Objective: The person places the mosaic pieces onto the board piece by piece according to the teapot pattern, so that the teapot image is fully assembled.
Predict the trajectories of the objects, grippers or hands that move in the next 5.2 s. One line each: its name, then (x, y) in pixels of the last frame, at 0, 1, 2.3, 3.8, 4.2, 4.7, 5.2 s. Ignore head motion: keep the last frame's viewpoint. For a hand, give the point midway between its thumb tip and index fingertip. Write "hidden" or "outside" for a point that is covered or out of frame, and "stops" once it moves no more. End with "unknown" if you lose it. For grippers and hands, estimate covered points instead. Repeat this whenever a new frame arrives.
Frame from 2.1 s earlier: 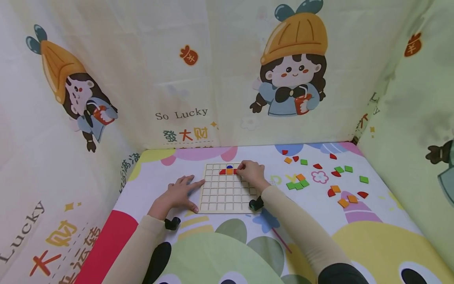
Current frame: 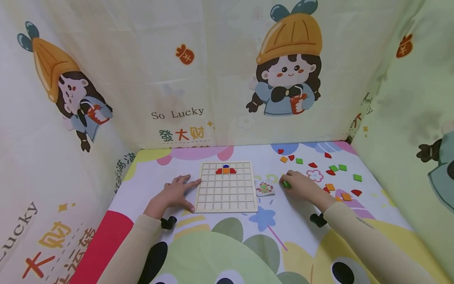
green square mosaic piece: (287, 185) (283, 184) (241, 176) (218, 174) stops
right hand: (284, 189) (280, 187) (241, 178) (219, 176) (219, 181) (218, 188) (223, 190)

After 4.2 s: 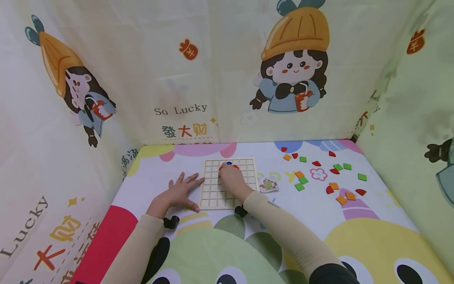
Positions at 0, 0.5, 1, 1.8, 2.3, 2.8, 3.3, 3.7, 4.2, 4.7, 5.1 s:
green square mosaic piece: (299, 187) (299, 187) (299, 187) (299, 187) (298, 186) (297, 186) (298, 188) (294, 186) (285, 183) (278, 181) (273, 178)
right hand: (222, 178) (221, 186) (226, 188) (263, 186) (290, 189) (293, 190) (294, 192) (290, 189) (283, 187) (277, 184) (271, 182)

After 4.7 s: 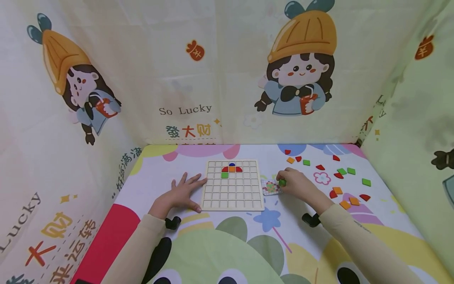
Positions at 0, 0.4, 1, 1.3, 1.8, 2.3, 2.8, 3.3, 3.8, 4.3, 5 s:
green square mosaic piece: (282, 183) (277, 181) (268, 178) (261, 177) (248, 174) (238, 172) (235, 172) (232, 173) stops
right hand: (280, 186) (275, 184) (265, 182) (259, 181) (246, 177) (236, 176) (232, 175) (229, 176) (231, 180) (248, 176) (288, 179)

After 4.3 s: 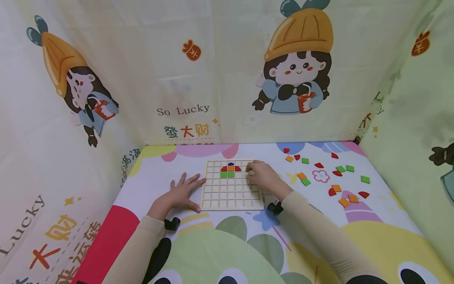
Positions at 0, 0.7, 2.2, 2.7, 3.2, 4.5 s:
green square mosaic piece: (306, 181) hidden (299, 178) (288, 176) (277, 172) (244, 169)
right hand: (247, 176) (286, 177) (299, 182) (288, 178) (277, 176) (243, 173)

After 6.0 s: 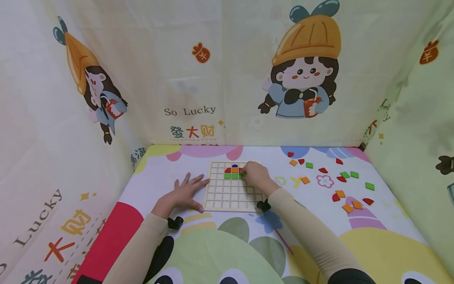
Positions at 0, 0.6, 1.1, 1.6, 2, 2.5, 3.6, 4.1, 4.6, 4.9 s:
orange square mosaic piece: (306, 180) (306, 180) (306, 180) (306, 180) (304, 179) (303, 179) (297, 179) (290, 177) (282, 176) (277, 175)
right hand: (241, 176) (243, 178) (251, 178) (269, 176) (288, 177) (300, 182) (297, 181) (290, 179) (280, 179) (276, 179)

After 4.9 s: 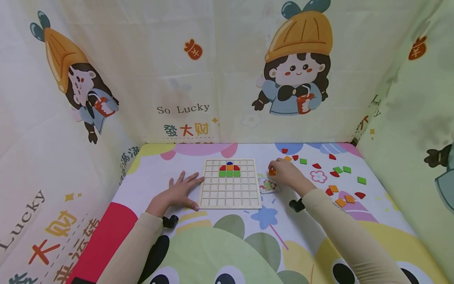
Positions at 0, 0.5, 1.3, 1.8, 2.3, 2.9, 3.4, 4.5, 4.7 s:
orange square mosaic piece: (272, 172) (265, 171) (250, 173) (241, 177) (236, 178) (236, 179) hidden (237, 180) (237, 180)
right hand: (270, 176) (262, 175) (248, 176) (239, 179) (235, 180) (235, 181) (236, 185) (260, 171) (266, 169)

